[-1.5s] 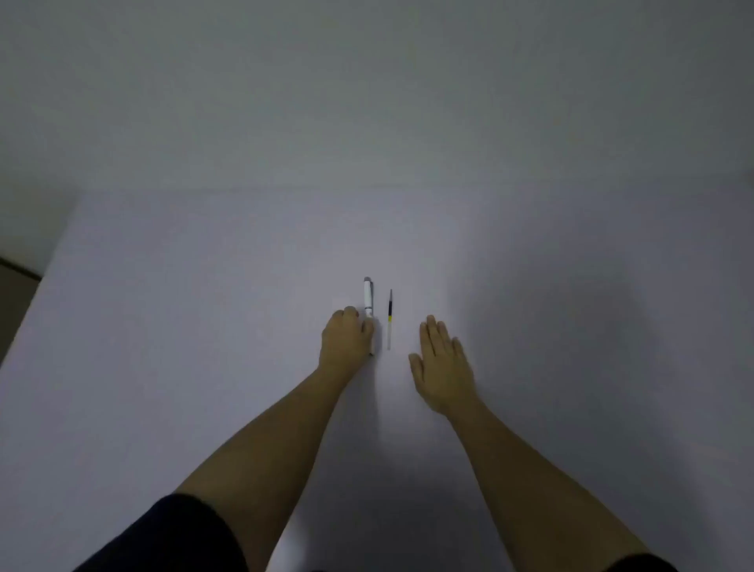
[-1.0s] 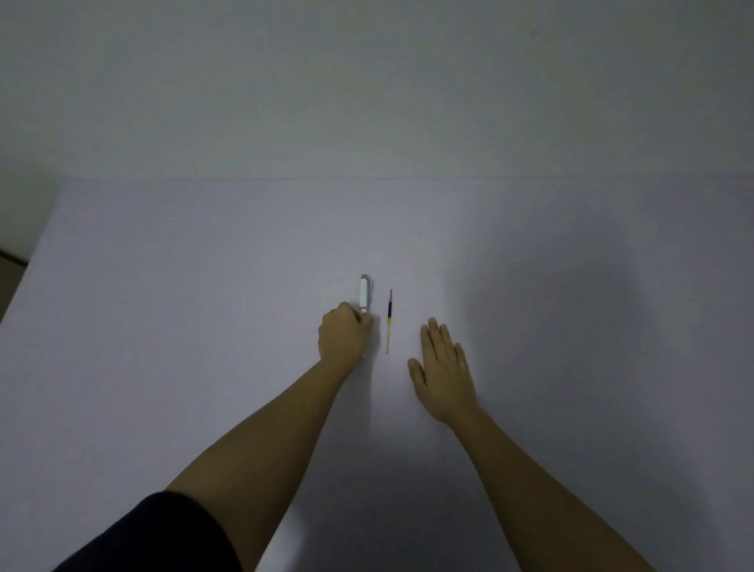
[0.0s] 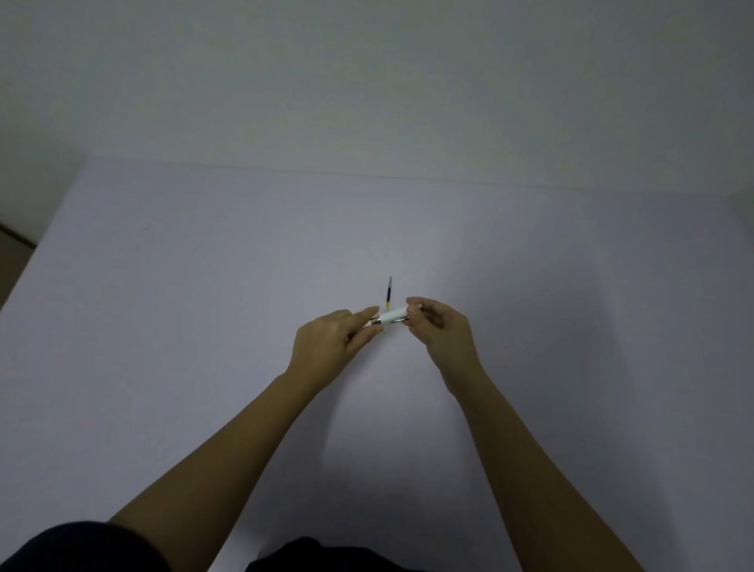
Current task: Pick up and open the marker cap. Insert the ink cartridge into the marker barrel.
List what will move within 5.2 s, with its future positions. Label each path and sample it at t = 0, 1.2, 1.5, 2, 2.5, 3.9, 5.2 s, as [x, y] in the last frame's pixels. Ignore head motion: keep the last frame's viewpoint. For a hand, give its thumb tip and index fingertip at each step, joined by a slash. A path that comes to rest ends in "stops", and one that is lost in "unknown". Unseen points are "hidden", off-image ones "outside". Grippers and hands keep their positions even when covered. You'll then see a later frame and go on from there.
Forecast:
white pen barrel: [365, 324] [361, 327] [369, 328] [376, 333] [378, 343] [375, 335] [373, 325]
white pen cap with clip: [395, 315] [410, 346] stops
metallic pen tip section: hidden [389, 320] [391, 326] [397, 334] [398, 345] [408, 334] [408, 318]
left hand: [376, 325]/[372, 304] [365, 327]/[371, 320] [373, 328]/[368, 332] [379, 333]/[374, 337] [381, 345]/[376, 343] [377, 340]/[372, 335] [361, 328]/[368, 326]
right hand: [417, 306]/[411, 299] [403, 295]/[398, 305] [393, 319]/[395, 329] [402, 332]/[400, 335] [400, 341]/[402, 350] [395, 344]/[398, 326] [396, 323]/[400, 309]

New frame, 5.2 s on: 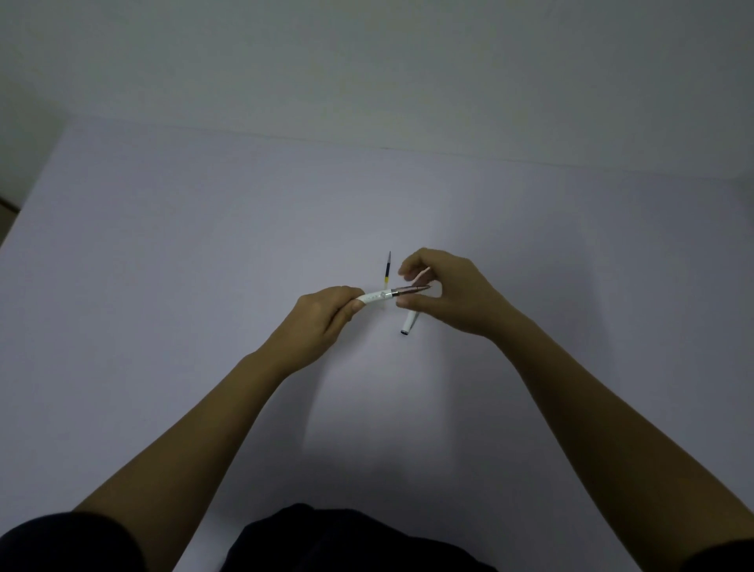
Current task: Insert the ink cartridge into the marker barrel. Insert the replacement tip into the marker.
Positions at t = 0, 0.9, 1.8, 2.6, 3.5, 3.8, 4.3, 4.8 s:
white pen barrel: [372, 297] [354, 286] [360, 284] [347, 265] [339, 269] [353, 278] [367, 281] [367, 274]
metallic pen tip section: [409, 290] [428, 313] [417, 314] stops
white ink cartridge with black tip: hidden [378, 267] [379, 257] [397, 274] stops
clear ink cartridge with yellow band: [386, 278] [386, 278] [386, 278] [386, 278] [373, 252] [399, 243] [410, 244] [405, 245]
left hand: [360, 299]/[368, 298] [343, 292]/[354, 298] [347, 289]/[355, 294] [338, 269]/[344, 278] [330, 273]/[335, 279] [343, 283]/[350, 283] [353, 285]/[362, 284] [353, 280]/[362, 281]
right hand: [396, 295]/[401, 281] [422, 316]/[433, 309] [387, 246]/[380, 244] [397, 262]/[407, 262] [378, 240]/[381, 238] [409, 233]/[410, 231] [422, 236]/[424, 233] [416, 237]/[417, 235]

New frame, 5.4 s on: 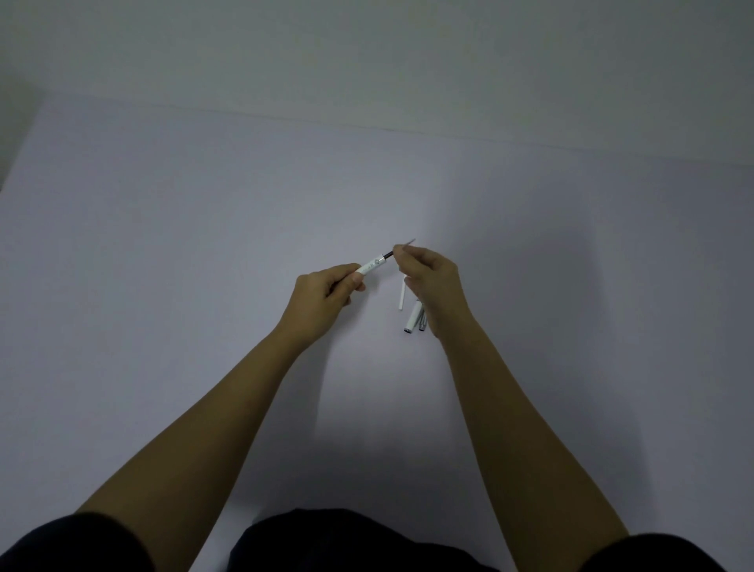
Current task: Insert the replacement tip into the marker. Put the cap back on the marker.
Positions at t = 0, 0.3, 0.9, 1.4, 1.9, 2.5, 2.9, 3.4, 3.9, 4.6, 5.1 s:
white pen barrel: [369, 267] [366, 259] [363, 272] [367, 283] [370, 283] [371, 286] [377, 282] [375, 286] [384, 287] stops
metallic pen tip section: [422, 320] [422, 320] [439, 272] [433, 256] [430, 254] [404, 278] [410, 279] [407, 288] [424, 291] stops
clear ink cartridge with yellow band: [386, 256] [386, 244] [382, 259] [386, 273] [390, 274] hidden hidden hidden hidden hidden hidden
left hand: [354, 273]/[364, 275] [351, 267]/[362, 271] [348, 278]/[360, 278] [352, 288]/[362, 292] [358, 288]/[367, 290] [357, 286]/[364, 300] [363, 279]/[364, 293] [359, 282]/[361, 296] [367, 284]/[367, 298] [367, 287]/[369, 303] [367, 285]/[365, 307]
right hand: [395, 250]/[390, 250] [433, 292]/[433, 287] [440, 272]/[443, 267] [439, 255]/[440, 249] [435, 254]/[437, 247] [409, 277]/[412, 273] [409, 262]/[415, 262] [411, 281]/[411, 280] [420, 283]/[420, 272] [419, 287]/[418, 285] [417, 280]/[415, 273]

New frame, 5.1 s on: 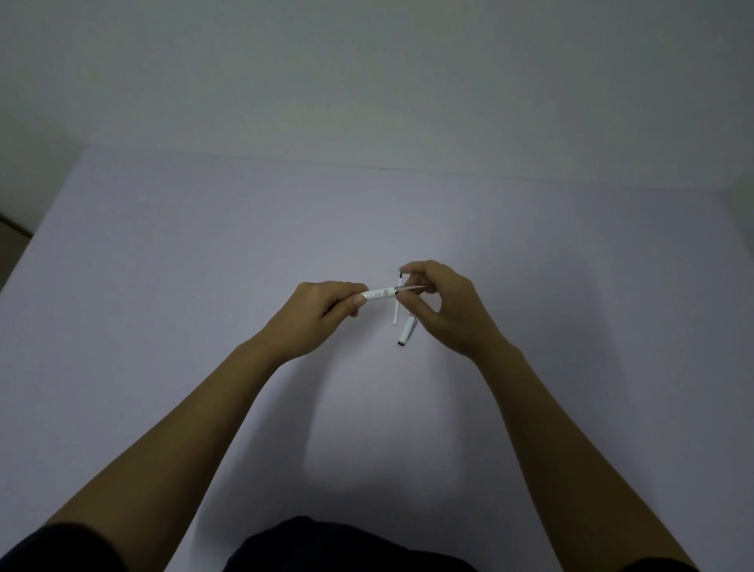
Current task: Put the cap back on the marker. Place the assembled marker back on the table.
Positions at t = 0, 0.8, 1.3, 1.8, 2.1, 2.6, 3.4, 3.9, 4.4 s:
white pen barrel: [376, 295] [374, 297] [361, 291] [355, 301] [346, 303] [342, 301] [353, 299] [363, 299] [371, 299]
white pen cap with clip: [408, 330] [408, 330] [408, 330] [419, 313] [424, 289] [418, 283] [388, 289] [376, 273] [376, 272]
metallic pen tip section: [409, 288] [400, 294] [397, 285] [388, 296] [380, 297] [374, 293] hidden hidden hidden
left hand: [361, 292]/[359, 312] [359, 296]/[361, 310] [346, 289]/[346, 306] [342, 300]/[337, 321] [334, 302]/[332, 322] [331, 300]/[330, 318] [340, 301]/[343, 316] [363, 309]/[348, 328] [374, 307]/[368, 311]
right hand: [405, 287]/[403, 283] [403, 290]/[406, 302] [417, 315]/[426, 317] [416, 315]/[420, 308] [423, 292]/[430, 276] [423, 285]/[422, 276] [400, 283]/[393, 283] [412, 276]/[412, 266] [411, 310]/[419, 288]

